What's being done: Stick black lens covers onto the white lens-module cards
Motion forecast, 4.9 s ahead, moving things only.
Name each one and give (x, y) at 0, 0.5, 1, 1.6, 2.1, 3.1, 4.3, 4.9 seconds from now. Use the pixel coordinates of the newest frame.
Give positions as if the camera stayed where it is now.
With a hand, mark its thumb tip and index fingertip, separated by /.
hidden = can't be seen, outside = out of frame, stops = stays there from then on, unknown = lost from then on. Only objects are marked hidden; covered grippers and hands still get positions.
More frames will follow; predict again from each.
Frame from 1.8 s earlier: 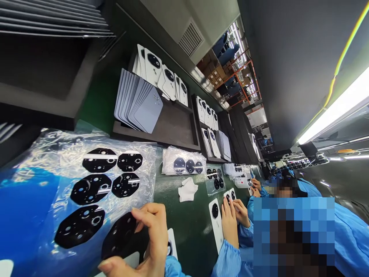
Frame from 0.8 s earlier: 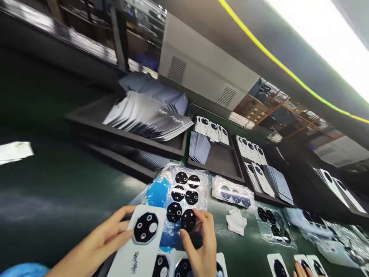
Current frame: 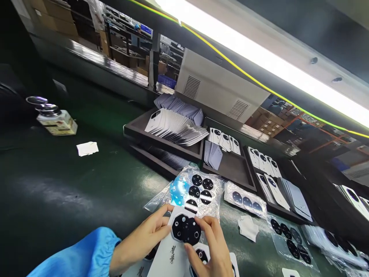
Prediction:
white lens-module card: (172, 250) (172, 247) (173, 246) (172, 248) (170, 247) (165, 248) (160, 251) (159, 253)
black lens cover: (191, 231) (182, 228) (182, 228) (181, 228) (179, 226) (177, 223) (174, 222) (174, 225)
left hand: (180, 221)/(181, 209) (183, 222)/(183, 214) (181, 220)/(182, 213) (181, 220)/(182, 212) (180, 219)/(179, 212) (177, 211)/(177, 210) (176, 209)/(176, 208) (179, 234)/(176, 212)
right hand: (191, 239)/(194, 218) (182, 236)/(185, 215) (182, 236)/(184, 216) (184, 237)/(183, 215) (182, 235)/(181, 213) (180, 232)/(183, 211) (192, 225)/(190, 214) (183, 238)/(179, 247)

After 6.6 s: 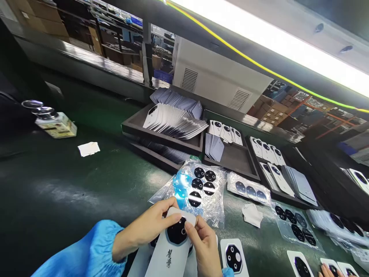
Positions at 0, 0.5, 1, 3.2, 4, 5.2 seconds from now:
white lens-module card: (171, 249) (181, 244) (184, 245) (218, 148) stops
black lens cover: (177, 230) (185, 230) (192, 233) hidden hidden hidden
white lens-module card: hidden hidden hidden (151, 240) (145, 270) (164, 238)
left hand: (187, 213)/(175, 219) (187, 243)/(185, 211) (188, 231)/(193, 218) (159, 215)/(161, 219) (146, 255)/(157, 230) (172, 204)/(173, 202)
right hand: (187, 219)/(186, 228) (199, 221)/(195, 234) (203, 224)/(196, 228) (215, 141)/(218, 141) (195, 210)/(193, 193) (200, 204)/(195, 188)

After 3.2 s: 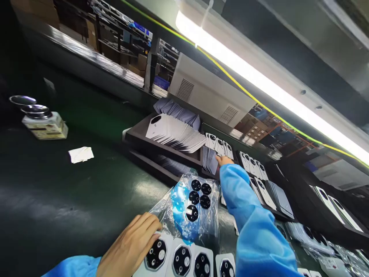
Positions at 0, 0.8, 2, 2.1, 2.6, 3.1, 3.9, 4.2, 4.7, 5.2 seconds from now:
white lens-module card: (152, 260) outside (170, 257) (176, 251) (192, 236) (194, 229) (193, 230) (193, 231) (192, 232) (191, 234)
black lens cover: (192, 213) (192, 212) (198, 211) (210, 210) (218, 229) (218, 225) (216, 226) (215, 226) (216, 224) (215, 222)
left hand: (160, 232)/(162, 236) outside/(157, 248) (180, 220)/(176, 217) (185, 216)/(182, 213) (198, 208)/(195, 208) stops
right hand: (212, 155)/(215, 155) (192, 224)/(191, 207) (197, 218)/(194, 201) (208, 218)/(206, 202) (218, 236)/(218, 218) (218, 231)/(217, 216) (216, 231)/(216, 217) (215, 232)/(216, 216) (216, 229)/(217, 214) (215, 228)/(216, 213)

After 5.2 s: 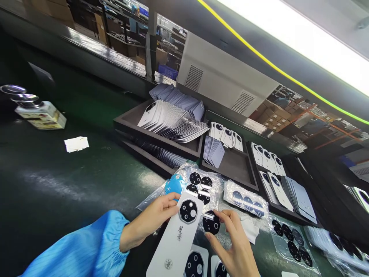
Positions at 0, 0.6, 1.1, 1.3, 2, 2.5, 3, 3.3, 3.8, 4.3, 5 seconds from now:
white lens-module card: (178, 235) (174, 248) (173, 249) (173, 249) (173, 253) (167, 253) (160, 254) (160, 254) (162, 250) (158, 251) (147, 251)
black lens cover: (211, 222) (187, 223) (185, 223) (185, 223) (185, 224) (181, 224) (177, 224) (177, 225) (179, 223) (174, 224) (164, 224)
left hand: (188, 205)/(190, 202) (184, 220)/(187, 208) (186, 223)/(188, 215) (186, 222)/(187, 215) (187, 225)/(186, 217) (177, 217)/(182, 215) (176, 214)/(177, 219) (176, 213)/(177, 218) (180, 216)/(180, 216) (174, 236)/(178, 209) (175, 204)/(170, 207)
right hand: (210, 230)/(212, 212) (189, 229)/(191, 212) (186, 230)/(187, 212) (187, 229)/(187, 212) (187, 233)/(186, 214) (182, 231)/(183, 210) (175, 228)/(180, 208) (170, 234)/(181, 208) (188, 225)/(184, 230) (186, 225)/(184, 236) (172, 227)/(173, 237)

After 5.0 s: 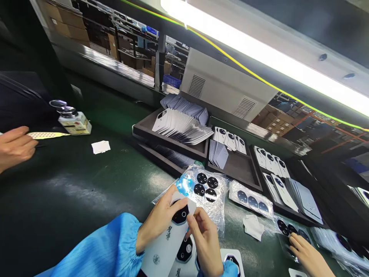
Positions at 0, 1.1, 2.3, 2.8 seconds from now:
white lens-module card: (167, 233) (175, 237) (172, 247) (185, 230)
black lens cover: (180, 212) (190, 215) (182, 224) (193, 210)
left hand: (188, 197)/(183, 199) (193, 225)/(194, 208) (192, 205)/(178, 213) (193, 211)/(194, 204)
right hand: (188, 213)/(187, 224) (332, 244)/(305, 254) (195, 213)/(190, 227) (200, 214)/(193, 219)

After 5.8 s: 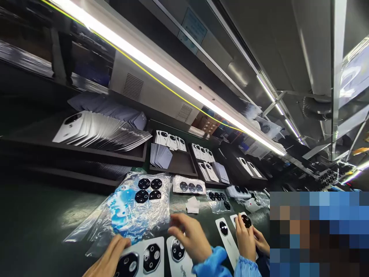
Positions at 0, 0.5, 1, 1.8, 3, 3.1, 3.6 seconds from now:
white lens-module card: hidden (126, 265) (130, 259) (116, 271) (129, 230) stops
right hand: (167, 230)/(166, 215) (145, 257)/(146, 258) (146, 245)/(150, 249) (159, 202)/(157, 192) (155, 202)/(151, 190) stops

